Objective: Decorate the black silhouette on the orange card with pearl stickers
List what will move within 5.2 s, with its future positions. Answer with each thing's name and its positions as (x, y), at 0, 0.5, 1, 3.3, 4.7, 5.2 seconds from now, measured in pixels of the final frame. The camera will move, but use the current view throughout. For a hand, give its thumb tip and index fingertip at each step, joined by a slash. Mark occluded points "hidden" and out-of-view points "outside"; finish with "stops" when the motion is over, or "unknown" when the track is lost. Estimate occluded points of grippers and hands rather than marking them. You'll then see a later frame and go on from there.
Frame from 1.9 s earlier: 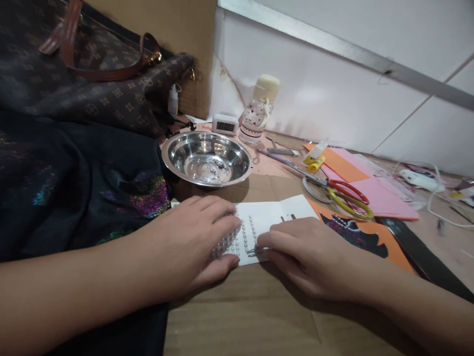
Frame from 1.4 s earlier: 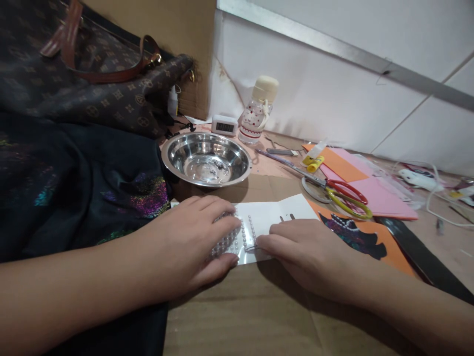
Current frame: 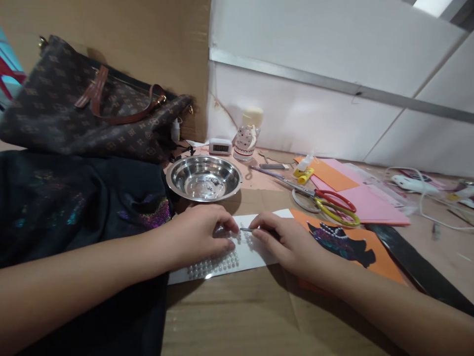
metal tweezers: (248, 229) (250, 228) (262, 247) (261, 211) stops
red and yellow handled scissors: (315, 196) (315, 196) (315, 196) (297, 256) hidden (302, 258)
left hand: (230, 244)/(237, 236) (242, 231)/(240, 235) (235, 235)/(235, 240) (229, 236)/(239, 196) (235, 232)/(240, 195) (229, 236)/(241, 196)
right hand: (255, 232)/(252, 237) (255, 229)/(252, 233) (270, 245)/(263, 246) (296, 278)/(295, 264) unknown

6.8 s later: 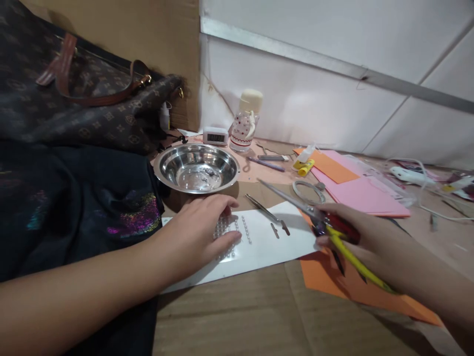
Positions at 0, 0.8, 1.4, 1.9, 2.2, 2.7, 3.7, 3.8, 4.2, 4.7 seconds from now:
red and yellow handled scissors: (323, 222) (325, 199) stops
left hand: (236, 231)/(236, 208) (238, 231)/(238, 212) (238, 231)/(237, 212) (236, 230)/(237, 212) (238, 233)/(239, 211) (237, 234)/(239, 212) (237, 237)/(242, 214) (236, 238)/(242, 214) (234, 245)/(246, 215) (233, 248)/(246, 214)
right hand: (316, 235)/(313, 218) (251, 234)/(246, 229) (258, 226)/(250, 233) outside (262, 238)/(253, 239) (241, 237)/(237, 239) (243, 232)/(238, 236) (244, 230)/(239, 233) (245, 230)/(239, 232) (247, 218)/(243, 223)

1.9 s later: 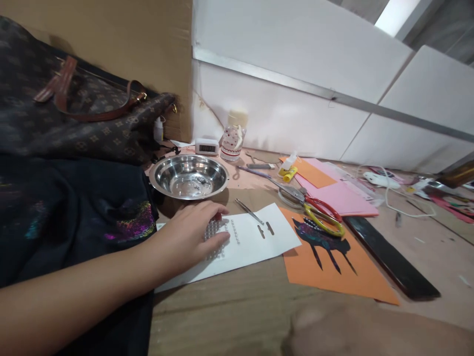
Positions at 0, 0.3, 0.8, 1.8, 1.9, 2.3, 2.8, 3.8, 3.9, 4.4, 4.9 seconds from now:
left hand: (225, 232)/(227, 215) (227, 234)/(228, 215) (226, 236)/(228, 216) (226, 238)/(231, 218) (225, 240)/(231, 217) (224, 246)/(235, 218) (223, 248)/(234, 217) (227, 228)/(231, 233) (228, 229)/(231, 234) (231, 231)/(229, 238) (227, 229)/(232, 232)
right hand: outside (247, 236)/(240, 238) (230, 238)/(226, 240) (232, 234)/(228, 237) (232, 231)/(228, 235) (233, 232)/(228, 234) (235, 220)/(231, 225) (232, 226)/(233, 226) (232, 227)/(233, 227) (230, 229)/(232, 227) (244, 211)/(244, 221)

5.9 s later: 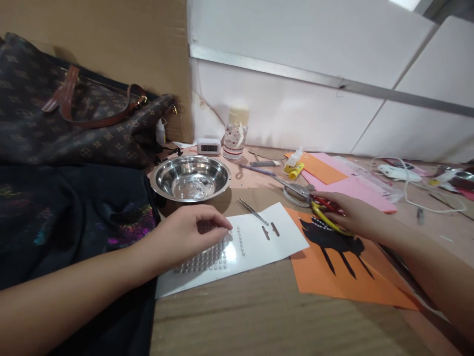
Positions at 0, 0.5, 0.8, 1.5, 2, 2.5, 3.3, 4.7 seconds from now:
red and yellow handled scissors: (310, 199) (320, 222) (333, 252) (306, 258) (306, 258) (324, 221) (291, 189) (291, 189)
orange card with black silhouette: (338, 252) (338, 252) (338, 252) (338, 252) (338, 252) (338, 252) (346, 249) (413, 261)
left hand: (229, 232)/(230, 233) (231, 237)/(230, 237) (229, 238)/(228, 239) (231, 240)/(228, 239) (230, 242)/(227, 242) (229, 223)/(225, 225) (221, 224)/(219, 227) outside/(293, 296)

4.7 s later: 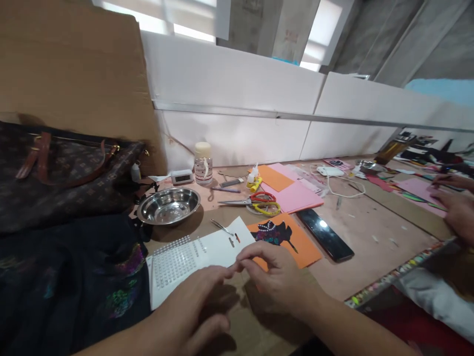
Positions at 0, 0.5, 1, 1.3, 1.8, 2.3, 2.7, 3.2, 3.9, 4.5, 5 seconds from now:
orange card with black silhouette: (281, 242) (261, 259) (242, 274) (242, 280) stops
left hand: (227, 317)/(237, 277) (215, 299)/(220, 249) (219, 340)/(227, 303) (216, 320)/(223, 298) (215, 313)/(220, 309) (217, 307)/(221, 308) (217, 299)/(220, 307) (219, 312)/(220, 310) (218, 310)/(223, 305) (219, 313)/(221, 305) (219, 314)/(218, 306)
right hand: (244, 260)/(238, 267) (269, 280)/(260, 278) (255, 286)/(247, 291) (238, 269)/(234, 274) (229, 263)/(225, 266) (225, 264)/(226, 270) (227, 267)/(227, 271) (228, 265)/(224, 267) (228, 274)/(226, 276) (230, 272)/(224, 271) (231, 270)/(226, 271)

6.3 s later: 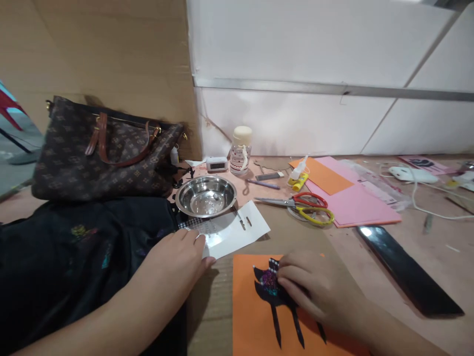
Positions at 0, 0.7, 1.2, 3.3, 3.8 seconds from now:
left hand: (208, 255)/(204, 252) (223, 255)/(226, 235) (222, 247)/(222, 245) (225, 251)/(228, 241) (225, 252)/(228, 241)
right hand: (284, 279)/(277, 283) (289, 260)/(281, 260) (304, 215)/(291, 202) unknown

